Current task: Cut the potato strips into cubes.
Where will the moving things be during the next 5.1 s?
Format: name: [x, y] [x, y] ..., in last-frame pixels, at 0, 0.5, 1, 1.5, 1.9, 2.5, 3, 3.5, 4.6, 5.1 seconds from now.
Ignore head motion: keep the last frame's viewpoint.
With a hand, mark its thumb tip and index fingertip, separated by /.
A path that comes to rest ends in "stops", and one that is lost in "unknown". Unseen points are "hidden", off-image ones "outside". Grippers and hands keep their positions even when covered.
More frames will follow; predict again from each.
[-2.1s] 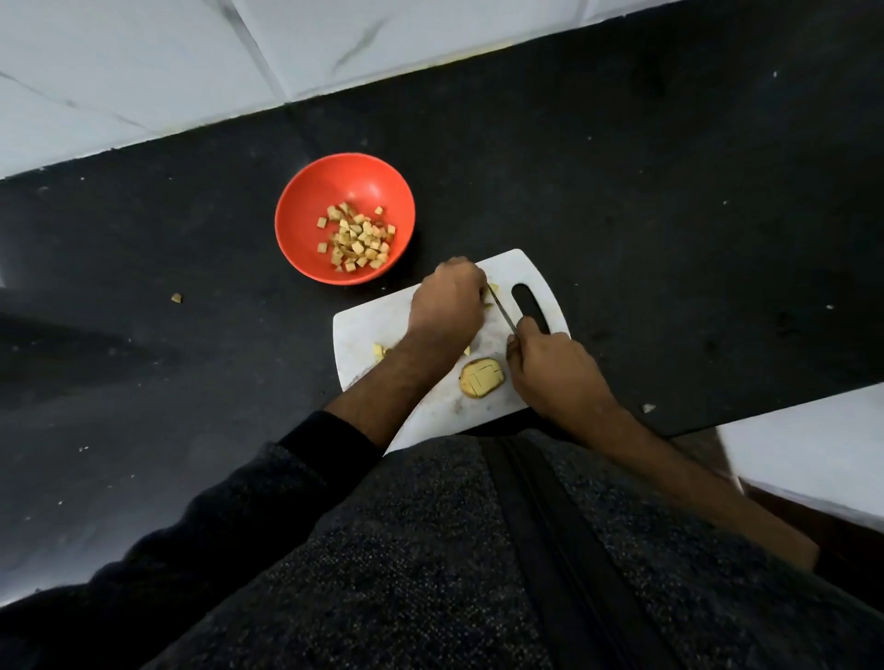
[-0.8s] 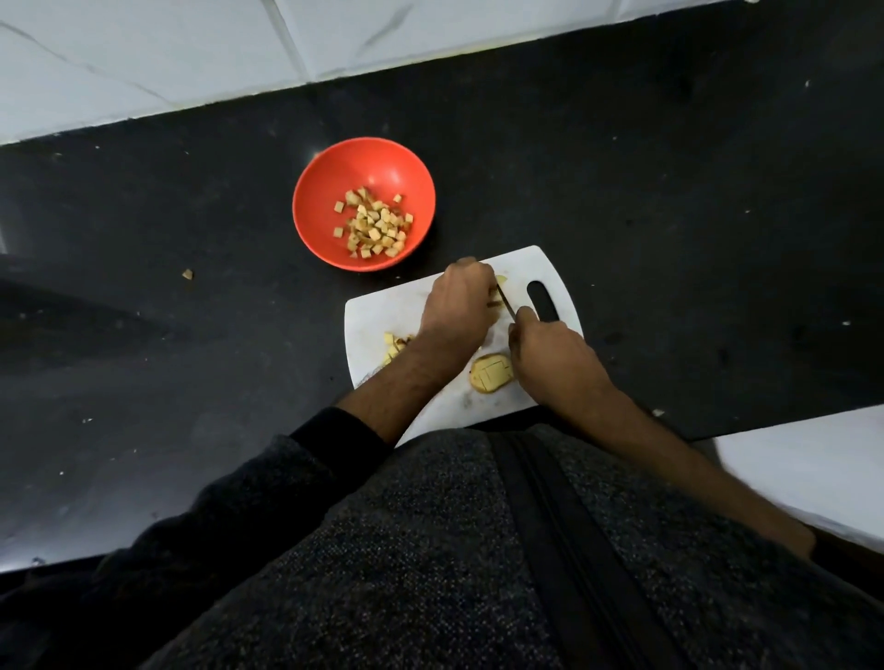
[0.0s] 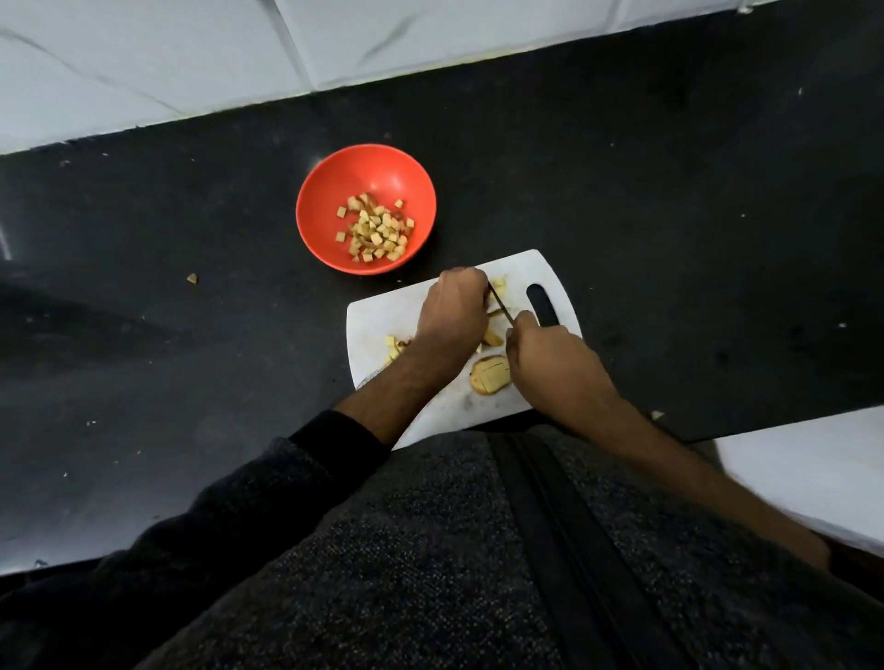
black-handled knife: [510, 319] [507, 321] [511, 326] [503, 329] [516, 335] [545, 361] [540, 354] [536, 352] [524, 350] [524, 361]
cut potato strips and cubes: [490, 303] [489, 305] [486, 307] [486, 321] [483, 329] [514, 338] [512, 330] [509, 322] stops
left hand: [469, 297]/[479, 304] [471, 299]/[482, 300] [468, 300]/[476, 304] [469, 301]/[474, 305] [461, 308]/[472, 308] [505, 330]/[499, 327] [498, 327]/[504, 327] [498, 315]/[506, 308] [490, 318]/[498, 315] [487, 319]/[496, 322]
right hand: [517, 332]/[524, 336] [516, 336]/[518, 341] [517, 339]/[527, 347] [513, 346]/[515, 349] [518, 347]/[531, 356] [543, 367]/[557, 383] [536, 359]/[550, 373] [536, 358]/[547, 361] [532, 359]/[535, 362] [536, 383]/[538, 378]

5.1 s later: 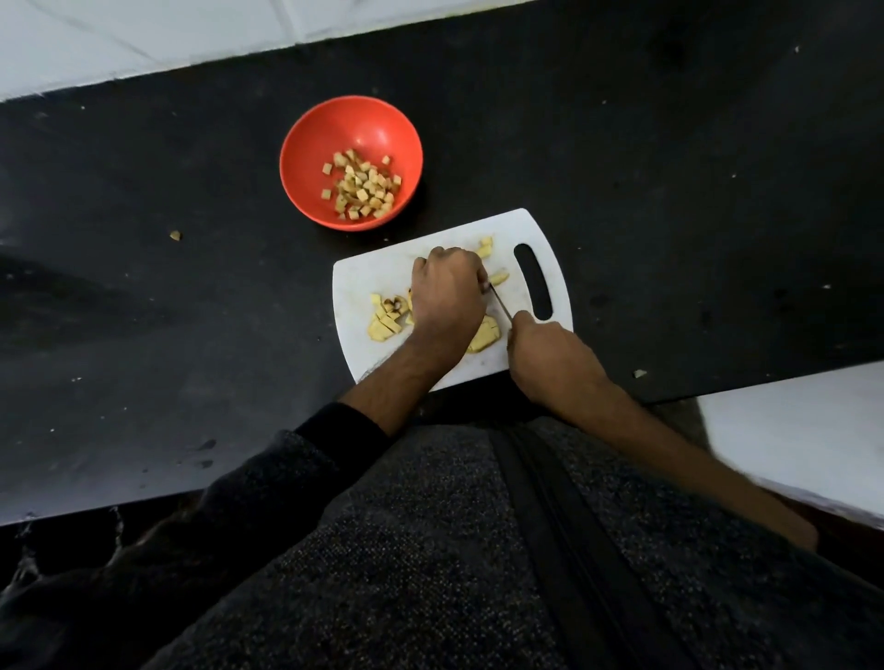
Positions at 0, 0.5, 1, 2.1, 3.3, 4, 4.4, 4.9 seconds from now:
black-handled knife: [510, 318] [504, 315] [495, 314] [508, 317] [527, 259] [490, 263] [502, 255] [524, 324]
cut potato strips and cubes: [490, 282] [485, 283] [479, 284] [467, 305] [494, 274] [472, 288] [480, 280] [491, 281]
left hand: [473, 277]/[483, 280] [467, 275]/[471, 272] [458, 284]/[468, 281] [467, 313]/[455, 297] [475, 283]/[487, 272] [446, 293]/[454, 292] [467, 284]/[465, 273] [479, 278]/[482, 268]
right hand: [521, 339]/[523, 335] [508, 321]/[519, 328] [500, 329]/[507, 334] [509, 324]/[521, 328] [523, 290]/[532, 285] [488, 279]/[492, 279] [500, 271]/[504, 270] [522, 336]/[533, 346]

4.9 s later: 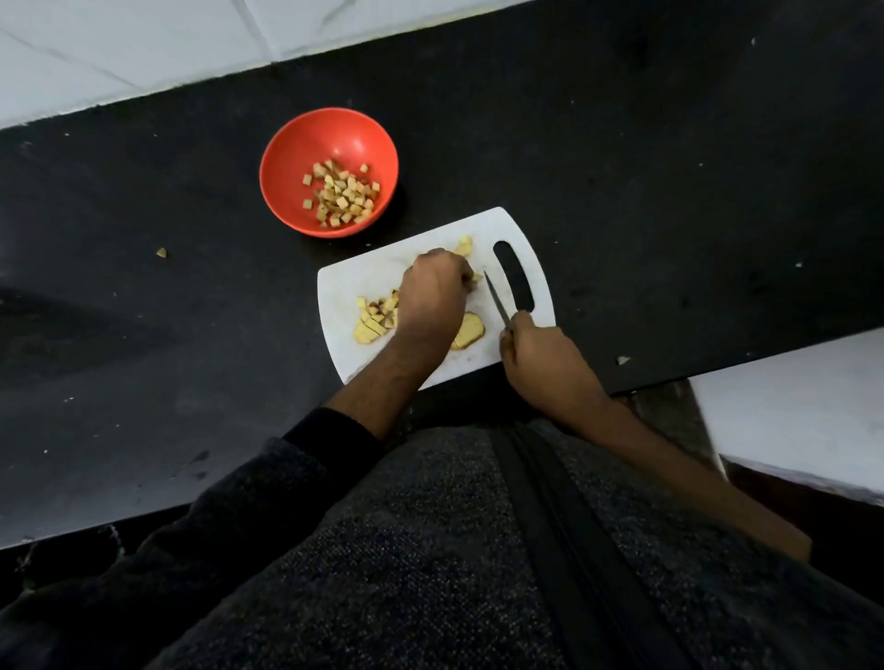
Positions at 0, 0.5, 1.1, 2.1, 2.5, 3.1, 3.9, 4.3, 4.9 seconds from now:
black-handled knife: [506, 318] [488, 306] [492, 314] [489, 316] [476, 311] [506, 299] [479, 306] [493, 305] [493, 321]
cut potato strips and cubes: [472, 279] [469, 281] [464, 283] [460, 282] [459, 281] [456, 285] [440, 301] [440, 301] [454, 275]
left hand: [461, 276]/[463, 267] [455, 280]/[462, 273] [455, 287]/[455, 270] [448, 284]/[447, 287] [443, 285]/[447, 289] [434, 284]/[439, 266] [420, 283]/[425, 281] [421, 281]/[429, 275] [452, 278]/[449, 258]
right hand: [505, 329]/[517, 339] [494, 321]/[498, 329] [497, 327]/[507, 335] [496, 330]/[505, 336] [484, 325]/[491, 331] [506, 307]/[519, 316] [491, 308]/[495, 309] [499, 308]/[511, 315] [505, 325]/[517, 333]

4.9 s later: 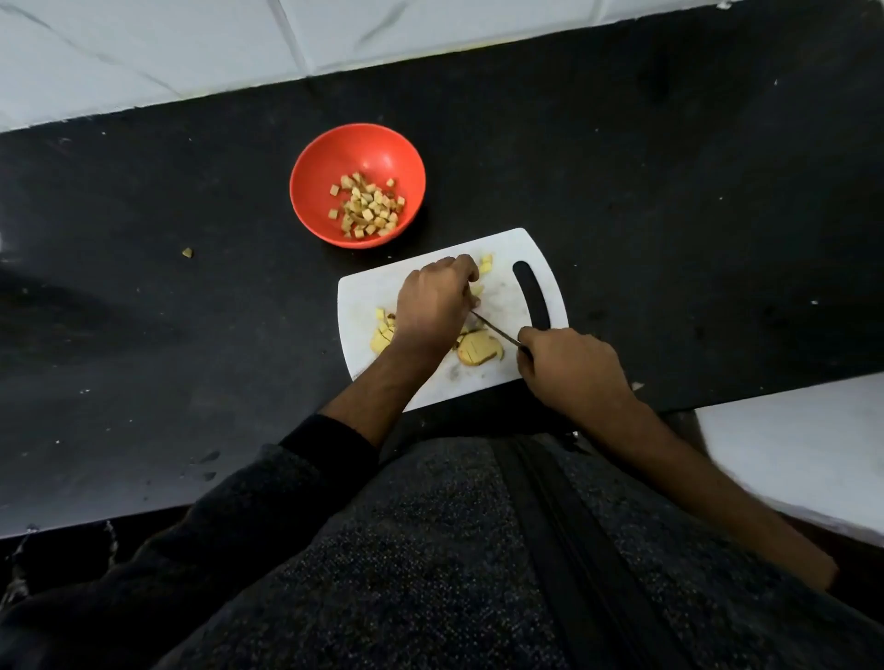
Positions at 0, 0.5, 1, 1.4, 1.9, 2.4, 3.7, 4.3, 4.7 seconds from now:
black-handled knife: [511, 340] [508, 338] [498, 326] [496, 334] [521, 316] [499, 323] [509, 344] [489, 334] [503, 351]
cut potato strips and cubes: [474, 292] [471, 295] [469, 297] [461, 301] [471, 297] [473, 298] [473, 307] [468, 307] [469, 314]
left hand: [472, 295]/[470, 275] [454, 307]/[466, 294] [448, 288]/[451, 282] [487, 316]/[477, 297] [467, 299]/[467, 291] [465, 290]/[468, 289] [462, 298]/[460, 305] [452, 305]/[459, 303] [451, 307]/[459, 303]
right hand: [522, 345]/[533, 353] [532, 348]/[508, 324] [519, 339]/[505, 317] [513, 342]/[497, 323] [520, 326]/[521, 321] [505, 336]/[512, 336] [524, 366]/[524, 366] [505, 356]/[507, 356] [516, 368]/[523, 369]

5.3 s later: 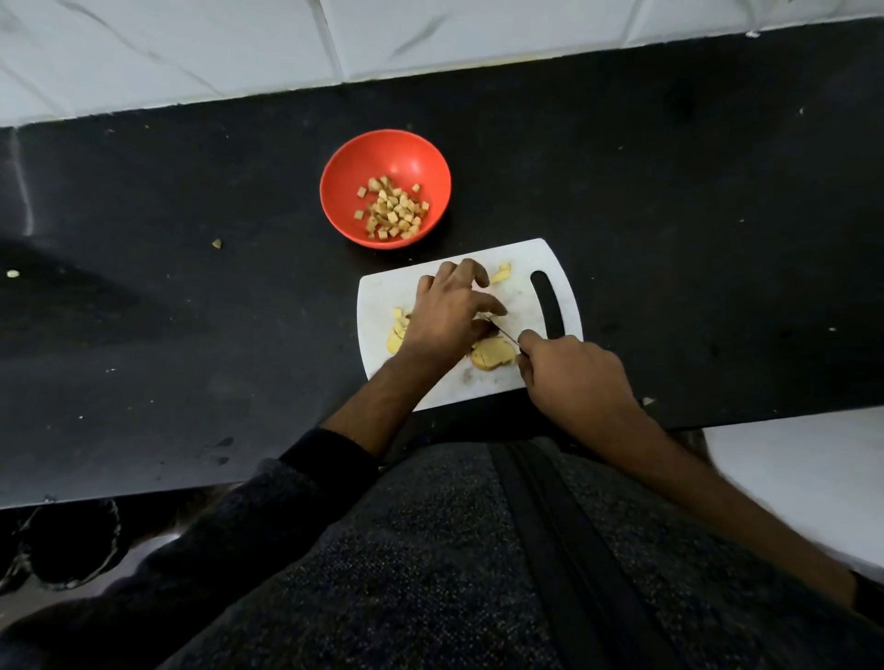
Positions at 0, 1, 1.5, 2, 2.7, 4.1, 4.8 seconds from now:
black-handled knife: [515, 343] [476, 293] [474, 297] [473, 290] [489, 292] [518, 316] [495, 313]
cut potato strips and cubes: [482, 318] [459, 329] [461, 330] [460, 329] [473, 325] [480, 333] [459, 334]
left hand: [492, 325]/[502, 306] [416, 302]/[422, 292] [452, 315]/[448, 302] [454, 301]/[455, 307] [475, 334]/[472, 315] [476, 342]/[469, 334] [446, 344]/[431, 309]
right hand: [526, 350]/[529, 349] [504, 302]/[481, 280] [490, 310]/[471, 296] [465, 308]/[461, 295] [491, 310]/[478, 303] [511, 322]/[508, 315] [493, 322]/[489, 300]

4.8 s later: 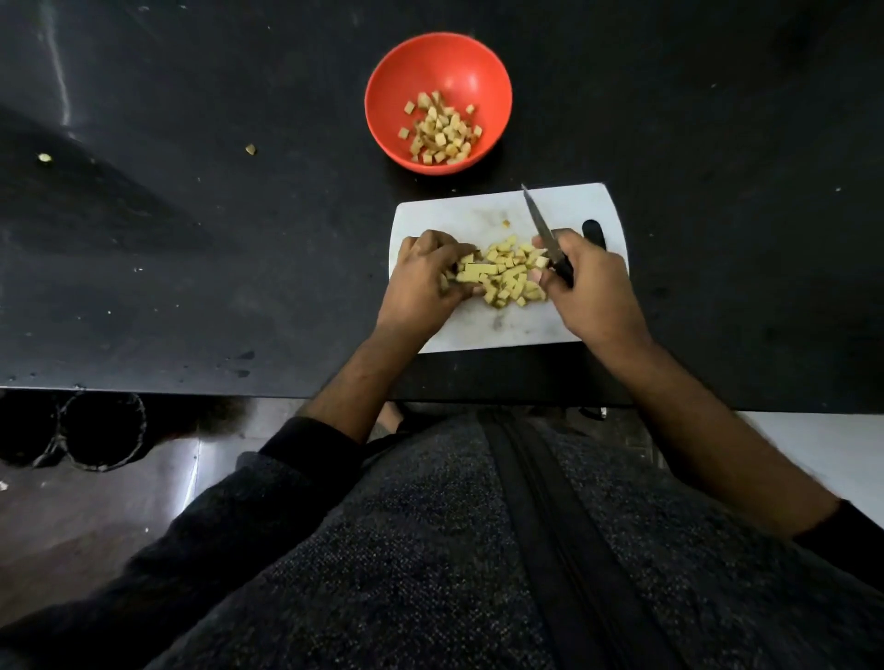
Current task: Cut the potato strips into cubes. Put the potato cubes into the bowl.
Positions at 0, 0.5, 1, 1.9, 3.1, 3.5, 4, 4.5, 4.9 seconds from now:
black-handled knife: [552, 247] [585, 232] [581, 246] [581, 246] [581, 246] [581, 246] [581, 246] [581, 246] hidden
cut potato strips and cubes: [501, 272] [507, 270] [487, 271] [470, 271] [496, 274] stops
potato cube: hidden hidden hidden hidden [537, 236] [482, 259] [445, 252] [438, 252] [453, 253]
potato cube: hidden hidden hidden hidden hidden [490, 267] [459, 263] [451, 249] [467, 252]
left hand: [480, 287]/[470, 247] [468, 271]/[466, 244] [450, 258]/[457, 241] [451, 272]/[449, 248] [477, 260]/[474, 228] [440, 210]/[518, 215] [386, 224]/[477, 209] [390, 218]/[471, 215] [417, 211]/[484, 222]
right hand: [536, 268]/[535, 244] [580, 248]/[591, 229] [500, 286]/[505, 242] [471, 283]/[466, 251] [542, 214]/[525, 214] [571, 189]/[488, 207] [508, 292]/[498, 231] [511, 272]/[508, 254] [510, 248]/[513, 230]

